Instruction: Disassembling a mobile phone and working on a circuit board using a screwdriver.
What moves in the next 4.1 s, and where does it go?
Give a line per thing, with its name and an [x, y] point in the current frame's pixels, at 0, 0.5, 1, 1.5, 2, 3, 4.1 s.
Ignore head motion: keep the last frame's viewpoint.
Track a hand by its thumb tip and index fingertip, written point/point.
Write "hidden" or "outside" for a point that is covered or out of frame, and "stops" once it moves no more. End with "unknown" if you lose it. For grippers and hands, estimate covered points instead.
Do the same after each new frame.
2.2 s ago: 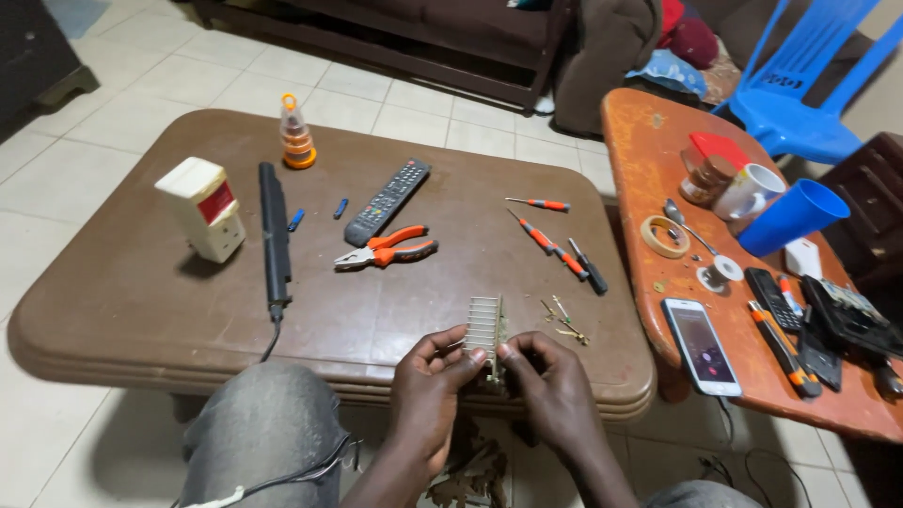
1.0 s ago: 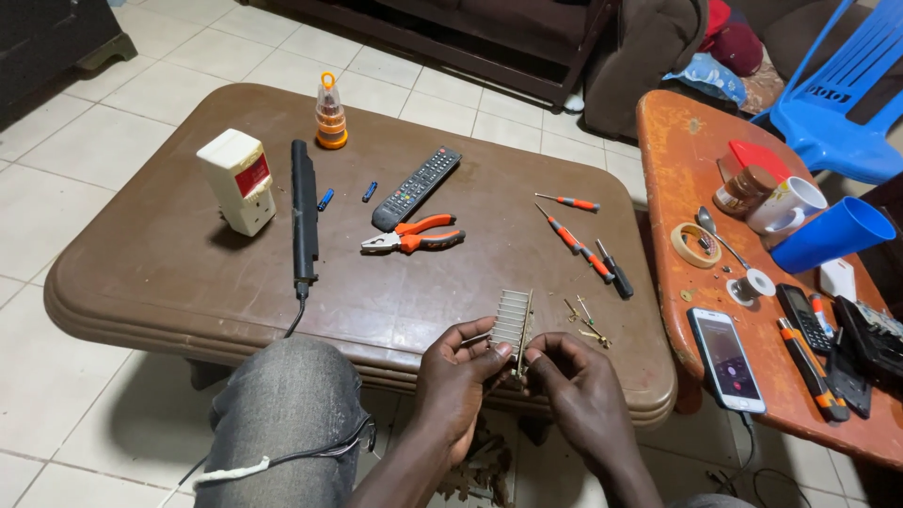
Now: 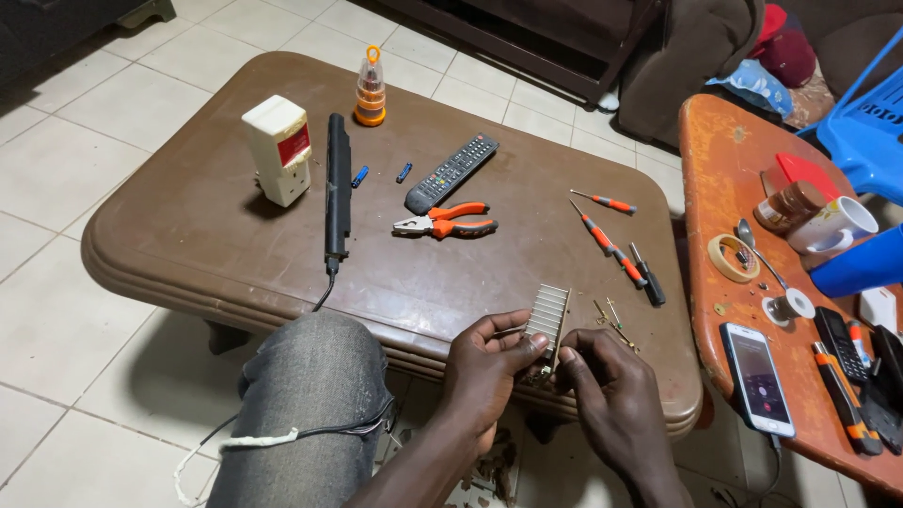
left hand: [546, 341]/[533, 316] [542, 338]/[535, 319] [549, 345]/[539, 318] [562, 369]/[533, 317] [559, 362]/[530, 315] [556, 362]/[533, 316] [540, 334]/[533, 318]

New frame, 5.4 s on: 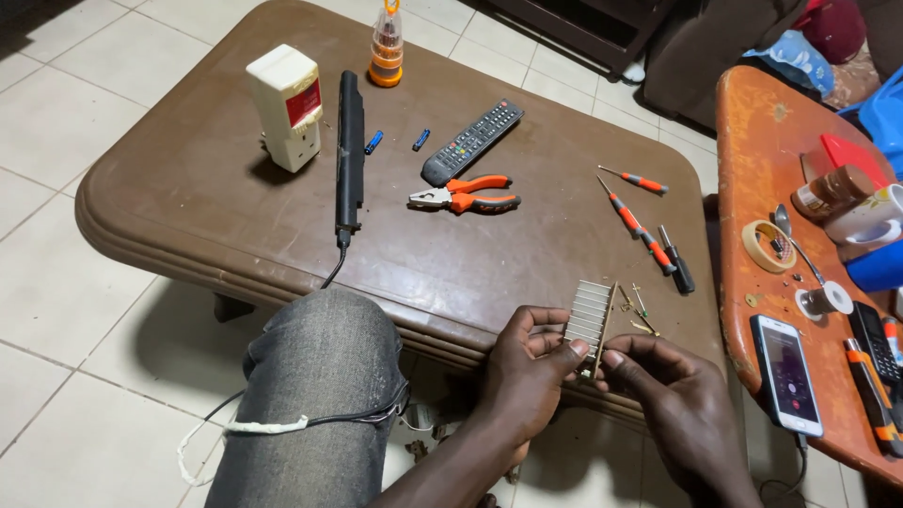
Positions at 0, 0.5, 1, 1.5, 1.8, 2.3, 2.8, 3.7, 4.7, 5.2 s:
left hand: [583, 344]/[570, 321] [584, 345]/[572, 321] [585, 345]/[573, 321] [585, 346]/[576, 322] [583, 343]/[577, 321] [582, 337]/[574, 315] [581, 334]/[572, 309] [579, 333]/[567, 305] stops
right hand: [608, 358]/[601, 357] [608, 357]/[603, 358] [606, 360]/[603, 369] [606, 360]/[598, 360] [607, 357]/[600, 365] [606, 350]/[595, 364] [611, 342]/[608, 358] [620, 327]/[615, 366] [607, 337]/[601, 342] [607, 334]/[603, 344]

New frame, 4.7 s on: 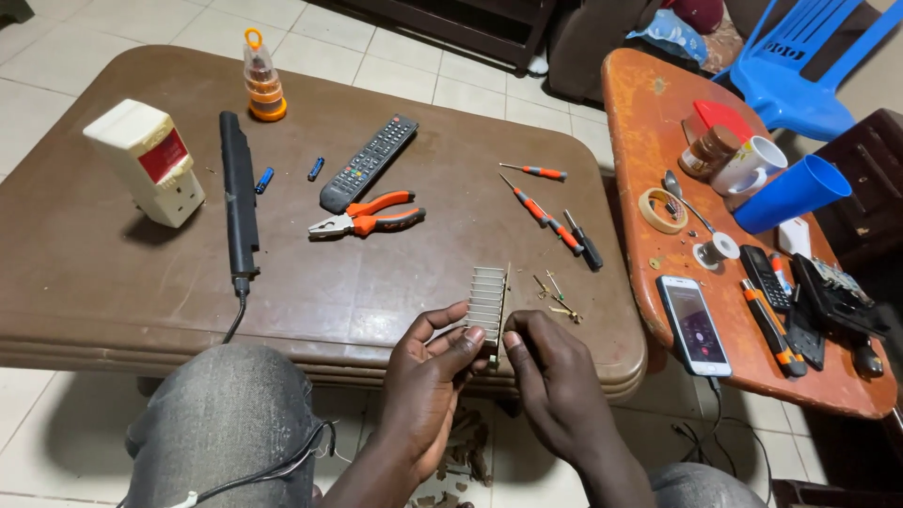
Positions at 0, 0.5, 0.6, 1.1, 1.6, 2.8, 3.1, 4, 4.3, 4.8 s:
green circuit board with metal heatsink: [491, 306] [492, 306] [495, 306] [478, 309] [459, 307] [471, 333] [468, 332] [458, 324] stops
black-handled screwdriver: [584, 241] [584, 241] [584, 241] [584, 241] [621, 229] [557, 344] [557, 346] [537, 361] stops
left hand: [483, 335]/[471, 307] [482, 334]/[472, 307] [486, 335]/[475, 307] [466, 343]/[444, 281] [444, 298]/[427, 280] [473, 333]/[467, 315] [473, 331]/[463, 315] [466, 334]/[451, 319] stops
right hand: [509, 336]/[507, 341] [509, 333]/[510, 342] [510, 328]/[509, 349] [603, 257]/[610, 235] [628, 249]/[622, 228] [555, 350]/[568, 332] [555, 353]/[569, 335] [541, 343]/[547, 338] [530, 347]/[559, 349] [522, 359]/[551, 336]

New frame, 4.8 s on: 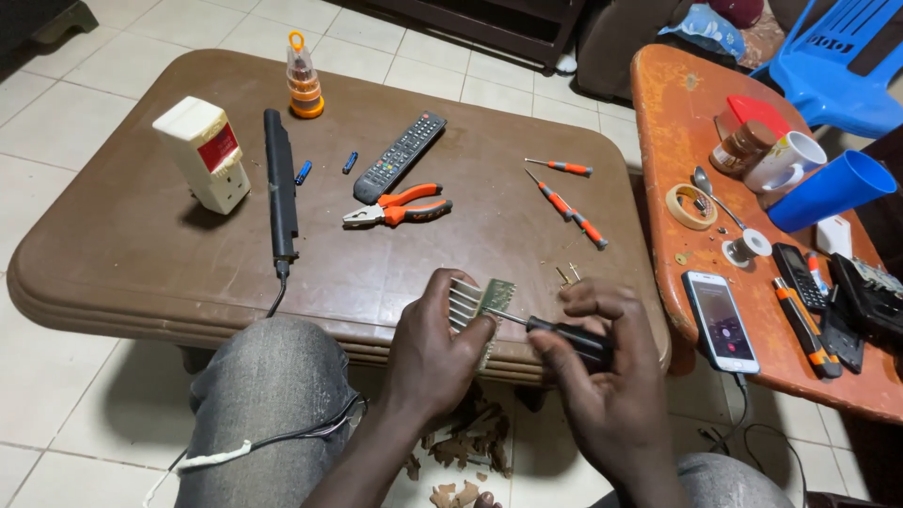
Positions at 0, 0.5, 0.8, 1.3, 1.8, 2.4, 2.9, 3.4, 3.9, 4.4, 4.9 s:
green circuit board with metal heatsink: [481, 308] [480, 308] [476, 297] [476, 298] [473, 299] [468, 299] [466, 295] [459, 295] [471, 304] [465, 302] [457, 291]
black-handled screwdriver: [555, 332] [553, 328] [544, 323] [551, 332] [547, 333] [537, 336] [540, 331] [534, 322] [543, 326] [537, 323] [529, 329]
left hand: [488, 317]/[476, 301] [487, 314]/[472, 299] [482, 312]/[467, 284] [485, 312]/[478, 286] [479, 313]/[475, 291] [474, 315]/[463, 293] [476, 313]/[462, 288] [468, 309]/[453, 288] [481, 320]/[464, 299] [474, 313]/[461, 293] [461, 308]/[448, 285]
right hand: [541, 333]/[570, 311] [537, 329]/[575, 323] [537, 331]/[556, 317] [534, 327]/[561, 325] [541, 326]/[534, 334] [531, 322]/[528, 348] [532, 319]/[534, 311] [559, 306]/[550, 343] [555, 310]/[558, 327] [541, 317]/[537, 325] [513, 342]/[539, 322]

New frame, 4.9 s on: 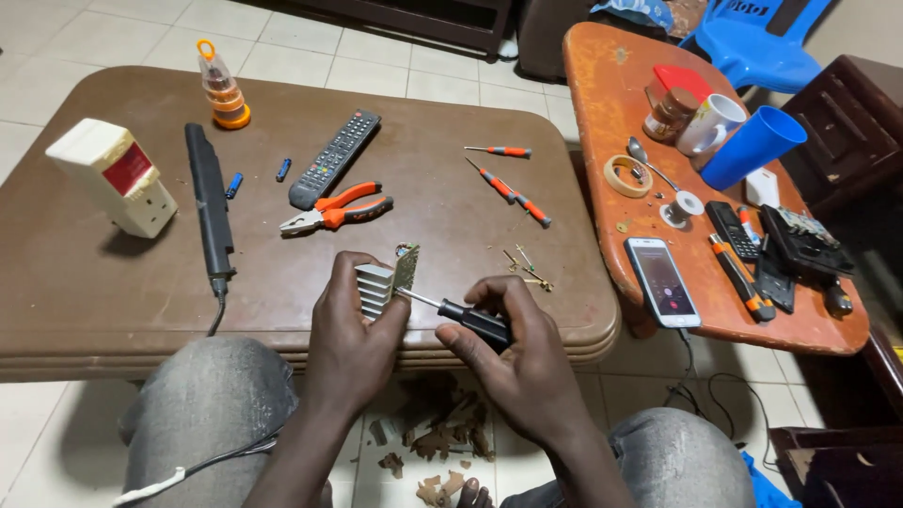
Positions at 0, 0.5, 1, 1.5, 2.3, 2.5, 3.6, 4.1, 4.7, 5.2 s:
green circuit board with metal heatsink: [391, 285] [404, 291] [409, 296] [407, 300] [411, 299] [413, 299] [390, 298] [397, 301] stops
black-handled screwdriver: [460, 313] [466, 322] [463, 336] [453, 344] [456, 347] [462, 354] [446, 319] [445, 324] [449, 327] [453, 322]
left hand: [396, 302]/[382, 280] [409, 306]/[395, 286] [409, 315]/[402, 291] [405, 319]/[398, 296] [409, 318]/[404, 300] [409, 324]/[405, 298] [393, 282]/[379, 271] [401, 288]/[387, 276] stops
right hand: [446, 328]/[472, 304] [444, 337]/[464, 323] [455, 313]/[445, 343] [442, 321]/[447, 362] [449, 319]/[440, 348] [451, 325]/[444, 341] [439, 325]/[451, 306] [443, 331]/[448, 319] [443, 322]/[465, 322] [445, 324]/[462, 285]

